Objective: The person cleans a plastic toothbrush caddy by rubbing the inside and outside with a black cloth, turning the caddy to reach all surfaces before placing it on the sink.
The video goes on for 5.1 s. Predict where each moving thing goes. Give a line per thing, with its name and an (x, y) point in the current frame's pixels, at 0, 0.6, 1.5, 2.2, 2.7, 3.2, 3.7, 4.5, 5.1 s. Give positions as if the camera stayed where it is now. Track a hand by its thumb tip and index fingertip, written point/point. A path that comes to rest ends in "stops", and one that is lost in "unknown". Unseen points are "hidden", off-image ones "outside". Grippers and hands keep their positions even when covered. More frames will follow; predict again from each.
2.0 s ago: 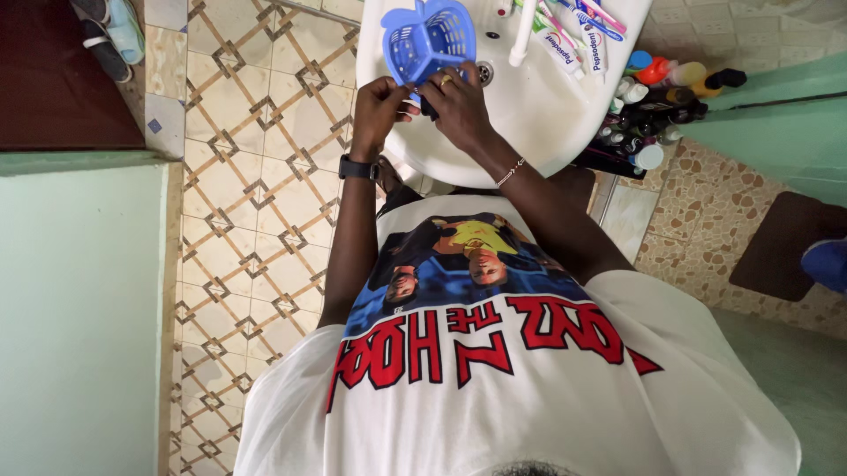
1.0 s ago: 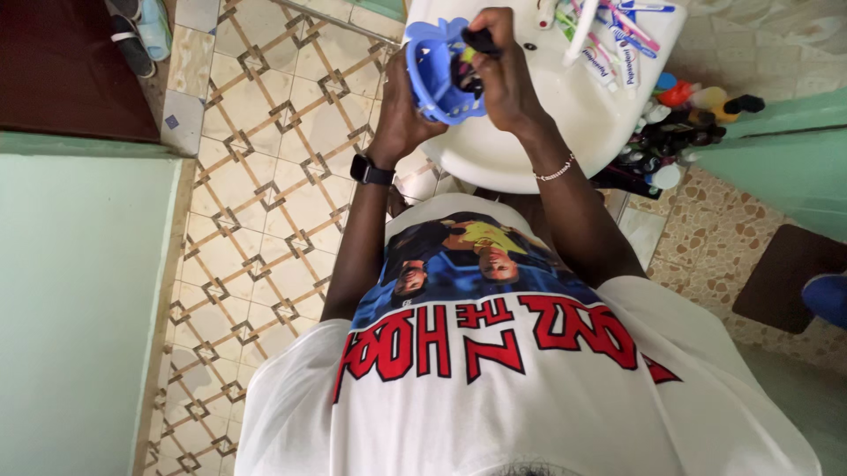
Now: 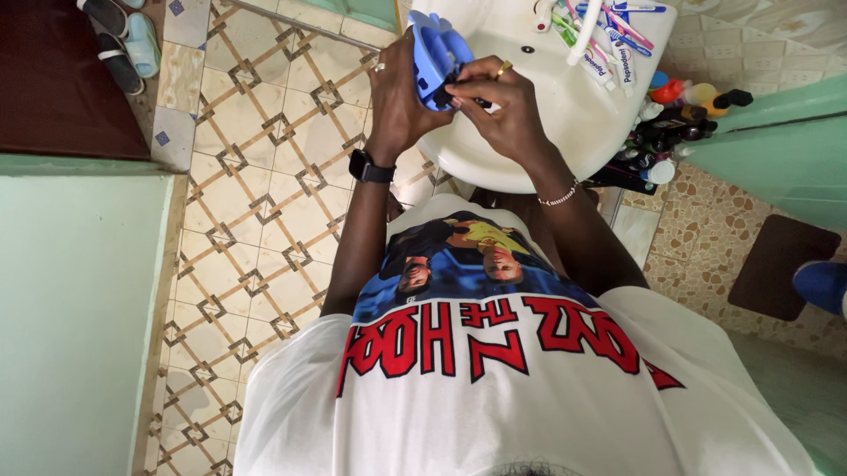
blue plastic toothbrush caddy: (438, 58) (446, 64) (452, 70) (455, 71) (462, 81) (468, 95) (473, 66) (471, 72) (444, 53)
black patterned cloth: (454, 94) (471, 101) (469, 54) (442, 30) (455, 22) (445, 47) (546, 12) (510, 6) (466, 26)
left hand: (454, 108)/(414, 30) (455, 118)/(420, 33) (475, 110)/(427, 49) (468, 113)/(435, 43) (464, 125)/(443, 51) (468, 131)/(450, 55) (469, 117)/(434, 44) (439, 85)/(434, 45) (433, 74)/(441, 38)
right hand: (454, 101)/(448, 87) (461, 109)/(463, 100) (468, 26)/(468, 25) (450, 44)/(464, 29) (469, 37)/(470, 23) (459, 60)/(448, 31) outside (502, 7)/outside (466, 49)/(465, 31)

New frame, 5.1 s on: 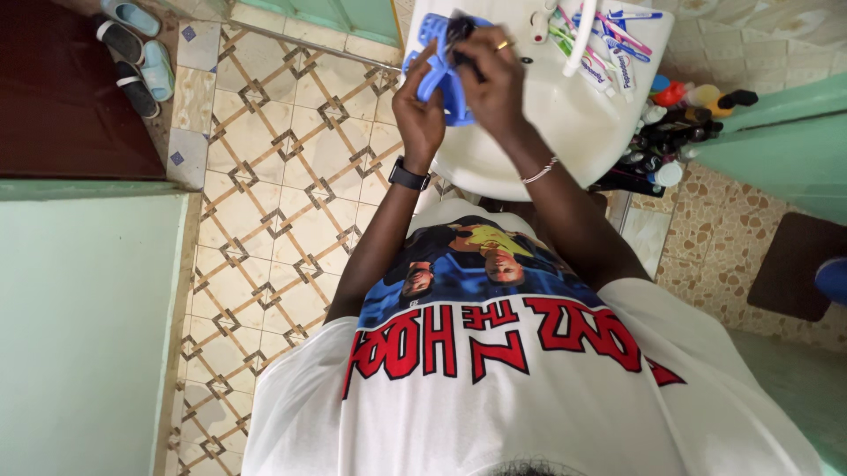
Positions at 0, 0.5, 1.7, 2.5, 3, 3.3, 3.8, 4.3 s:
blue plastic toothbrush caddy: (443, 66) (434, 65) (421, 57) (416, 53) (438, 57) (431, 58) (449, 86) (456, 91)
black patterned cloth: (462, 40) (477, 42) (485, 96) (472, 85) (514, 42) (471, 76) (492, 83) (450, 85)
left hand: (433, 87)/(440, 52) (431, 83)/(444, 59) (424, 94)/(438, 75) (431, 99)/(450, 86) (435, 97)/(458, 87) (431, 90)/(448, 84) (418, 81)/(423, 71) (428, 88)/(430, 73)
right hand: (463, 62)/(461, 45) (466, 46)/(464, 23) (476, 93)/(478, 72) (461, 89)/(459, 70) (505, 12)/(509, 22) (470, 75)/(464, 58) (482, 71)/(482, 51) (451, 72)/(443, 56)

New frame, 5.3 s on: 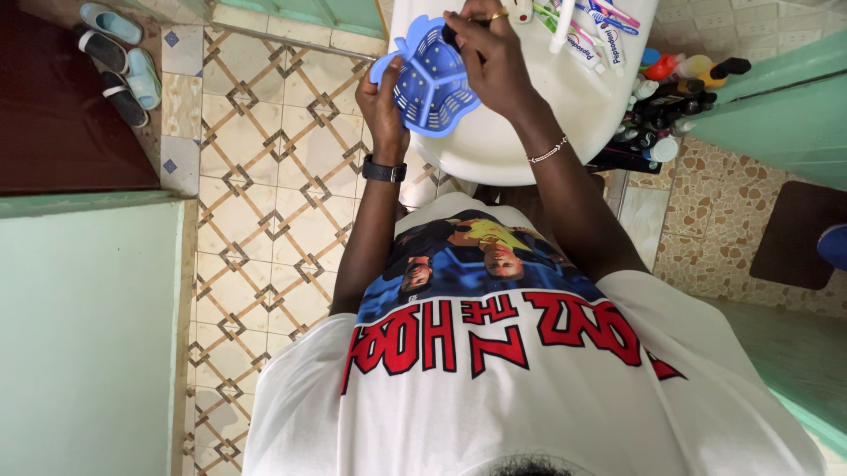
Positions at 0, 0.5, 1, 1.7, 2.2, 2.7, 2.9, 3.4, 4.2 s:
blue plastic toothbrush caddy: (430, 77) (409, 56) (410, 54) (439, 72) (449, 59) (453, 65) (445, 70) (419, 47) (402, 45)
black patterned cloth: (453, 32) (461, 77) (448, 77) (465, 77) (491, 37) (446, 74) (464, 53) (454, 55) (432, 69)
left hand: (393, 64)/(400, 57) (359, 48)/(375, 46) (358, 54)/(370, 43) (398, 51)/(416, 63) (393, 58)/(411, 51) (428, 53)/(433, 43) (405, 47)/(416, 33) (384, 71)/(403, 49) (357, 54)/(395, 32)
right hand: (462, 39)/(444, 15) (452, 65)/(464, 68) (448, 65)/(452, 52) (446, 68)/(451, 62) (502, 1)/outside (445, 70)/(457, 49) (449, 51)/(460, 50) (451, 52)/(446, 65) (417, 113)/(419, 54)

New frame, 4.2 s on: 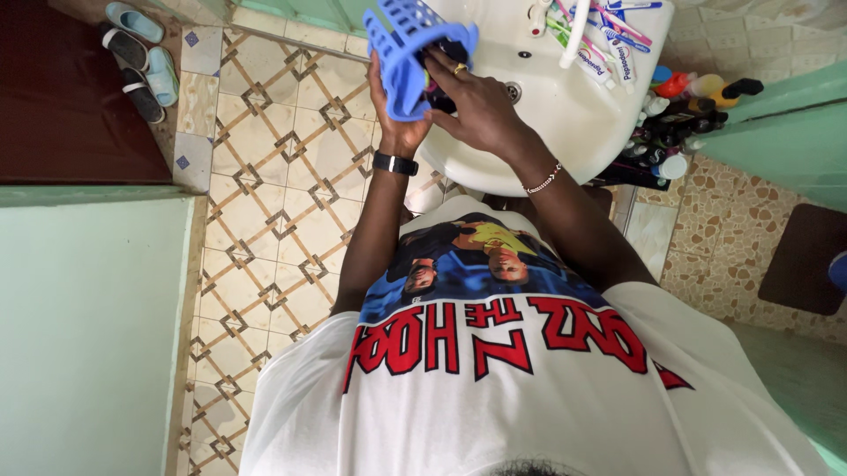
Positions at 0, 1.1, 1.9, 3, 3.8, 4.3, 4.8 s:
blue plastic toothbrush caddy: (416, 50) (409, 60) (435, 40) (444, 42) (416, 61) (426, 61) (394, 54)
black patterned cloth: (445, 74) (463, 51) (469, 48) (430, 69) (435, 134) (423, 102) (407, 89)
left hand: (371, 58)/(409, 38) (363, 59)/(401, 42) (401, 68)/(404, 52) (389, 57)/(421, 49) (399, 69)/(391, 44) (383, 52)/(407, 40) (380, 61)/(399, 50)
right hand: (428, 117)/(433, 60) (456, 49)/(472, 36) (424, 110)/(430, 57) (444, 102)/(438, 76) (427, 144)/(406, 109) (439, 122)/(426, 90) (432, 130)/(424, 84)

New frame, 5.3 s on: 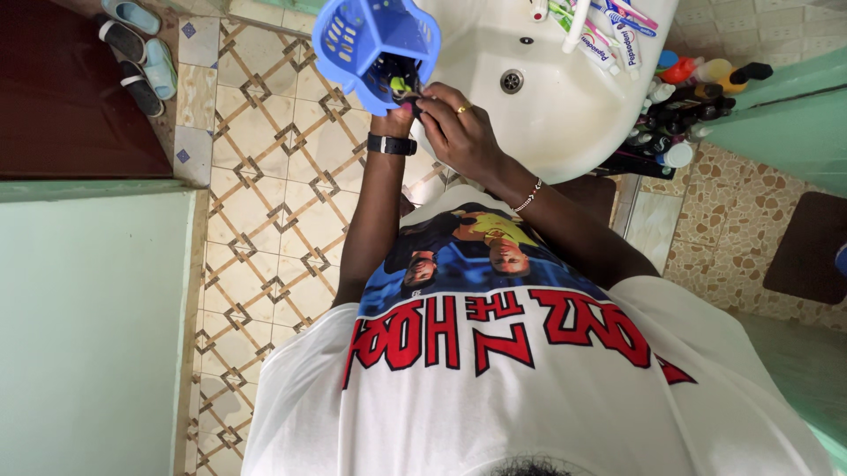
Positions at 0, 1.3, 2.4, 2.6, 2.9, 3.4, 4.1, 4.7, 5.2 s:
blue plastic toothbrush caddy: (377, 45) (417, 33) (455, 33) (450, 25) (442, 37) (410, 36) (401, 33) (417, 42) (432, 39)
black patterned cloth: (400, 85) (432, 100) (451, 85) (455, 92) (444, 84) (435, 93) (428, 92) (448, 72) (452, 83)
left hand: (372, 63)/(386, 51) (366, 32)/(389, 17) (390, 14)/(412, 6) (385, 13)/(411, 16) (375, 23)/(410, 21) (352, 38)/(383, 24) (348, 40)/(380, 19) (356, 34)/(395, 22) (387, 37)/(416, 26)
right hand: (421, 118)/(422, 100) (418, 135)/(409, 91) (420, 110)/(429, 55) (426, 107)/(427, 64) (430, 114)/(426, 85) (464, 107)/(446, 97) (440, 112)/(432, 98) (462, 91)/(443, 55) (460, 95)/(444, 63)

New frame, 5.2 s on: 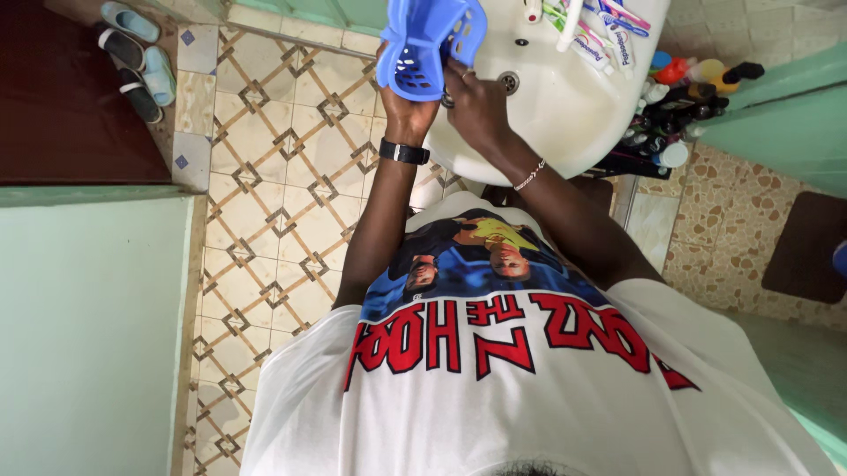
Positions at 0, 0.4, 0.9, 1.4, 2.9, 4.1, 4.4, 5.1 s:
blue plastic toothbrush caddy: (429, 40) (428, 48) (425, 59) (433, 46) (441, 44) (427, 57) (439, 64) (442, 72)
black patterned cloth: (449, 83) (448, 96) (464, 119) (459, 89) (459, 99) (464, 44) (455, 80) (461, 84)
left hand: (384, 39)/(412, 27) (379, 44)/(401, 23) (384, 62)/(405, 54) (376, 39)/(408, 23) (388, 31)/(421, 25) (377, 34)/(421, 19) (384, 42)/(421, 31) (393, 43)/(430, 33)
right hand: (457, 95)/(441, 63) (454, 107)/(443, 80) (456, 129)/(460, 117) (462, 111)/(448, 86) (468, 103)/(450, 89) (462, 55)/(471, 43) (449, 91)/(438, 59) (473, 107)/(451, 66)

